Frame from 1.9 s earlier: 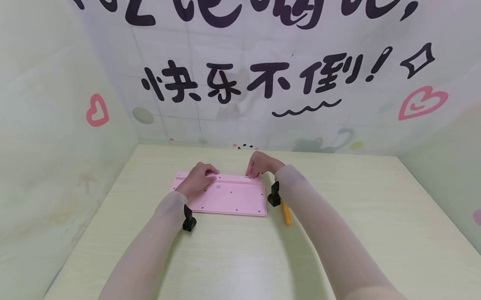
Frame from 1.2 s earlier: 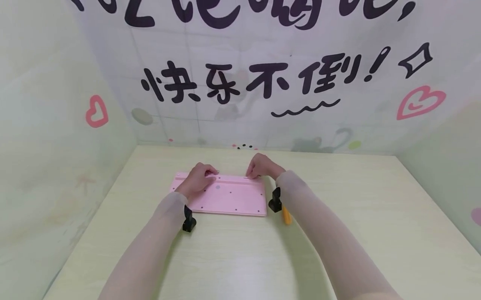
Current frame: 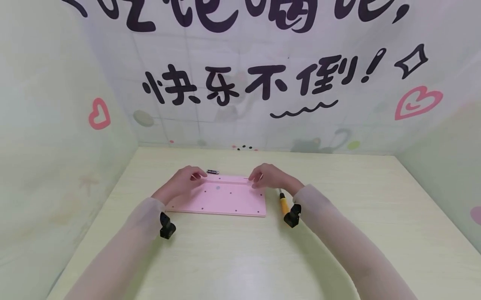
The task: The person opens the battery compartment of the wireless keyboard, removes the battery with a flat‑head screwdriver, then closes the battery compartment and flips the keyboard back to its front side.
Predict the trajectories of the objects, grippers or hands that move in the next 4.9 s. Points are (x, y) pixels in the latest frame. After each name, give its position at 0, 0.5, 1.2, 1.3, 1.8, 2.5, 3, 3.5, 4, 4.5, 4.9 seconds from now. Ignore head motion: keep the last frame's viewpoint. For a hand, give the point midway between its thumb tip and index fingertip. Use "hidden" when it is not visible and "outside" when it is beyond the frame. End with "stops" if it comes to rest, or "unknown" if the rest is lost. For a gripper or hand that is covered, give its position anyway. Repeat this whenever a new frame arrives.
pink wireless keyboard: (219, 195) (219, 195) (219, 195) (219, 195) (218, 195) (218, 194) (217, 193) (216, 190) (214, 186) (213, 183) (213, 182)
left hand: (204, 180) (184, 188) (177, 195) (177, 195) (177, 196) (175, 195) (175, 194) (172, 192) (167, 185) (164, 182) (163, 181)
right hand: (252, 185) (261, 193) (261, 196) (261, 196) (260, 196) (261, 195) (261, 193) (262, 188) (262, 186) stops

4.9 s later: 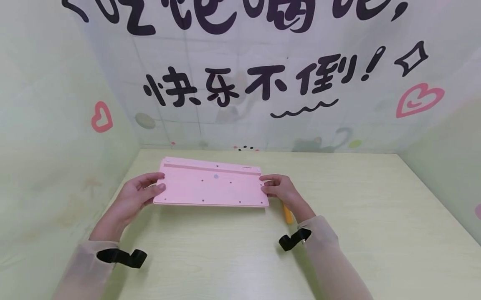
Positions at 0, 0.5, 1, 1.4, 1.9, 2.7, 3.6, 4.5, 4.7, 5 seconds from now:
pink wireless keyboard: (214, 182) (215, 180) (214, 178) (211, 174) (207, 169) (208, 166) (204, 154) (207, 146) (212, 143) (218, 143)
left hand: (164, 182) (165, 176) (165, 171) (165, 158) (168, 143) (177, 134) (183, 129) (204, 125) (214, 122) (223, 120)
right hand: (261, 185) (261, 185) (257, 183) (253, 185) (245, 187) (234, 184) (211, 183) (215, 177) (219, 174) (225, 170)

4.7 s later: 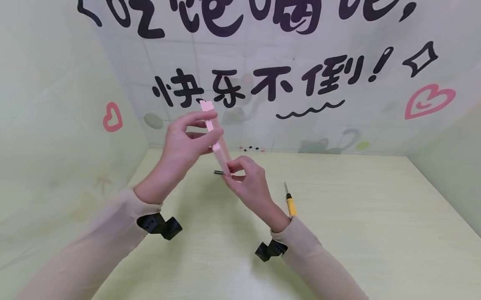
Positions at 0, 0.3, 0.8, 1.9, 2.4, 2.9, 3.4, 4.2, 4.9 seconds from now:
pink wireless keyboard: (218, 142) (224, 143) (229, 151) (236, 147) (239, 150) (243, 150) (243, 150) (241, 153) (232, 157)
left hand: (220, 122) (229, 120) (243, 122) (249, 137) (226, 155) (200, 169) (192, 176) (190, 178) (179, 179)
right hand: (225, 173) (230, 170) (233, 167) (248, 162) (254, 159) (258, 157) (262, 155) (266, 155) (279, 149)

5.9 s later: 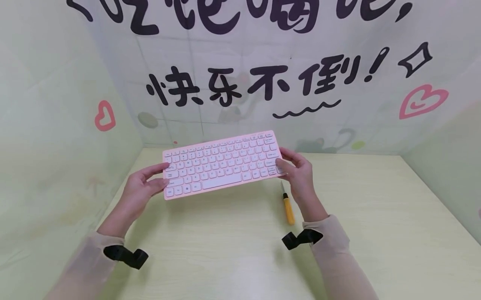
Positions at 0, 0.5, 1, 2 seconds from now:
pink wireless keyboard: (223, 164) (222, 171) (223, 183) (222, 198)
left hand: (168, 173) (170, 173) (175, 181) (178, 195)
right hand: (279, 154) (274, 165) (272, 181) (269, 197)

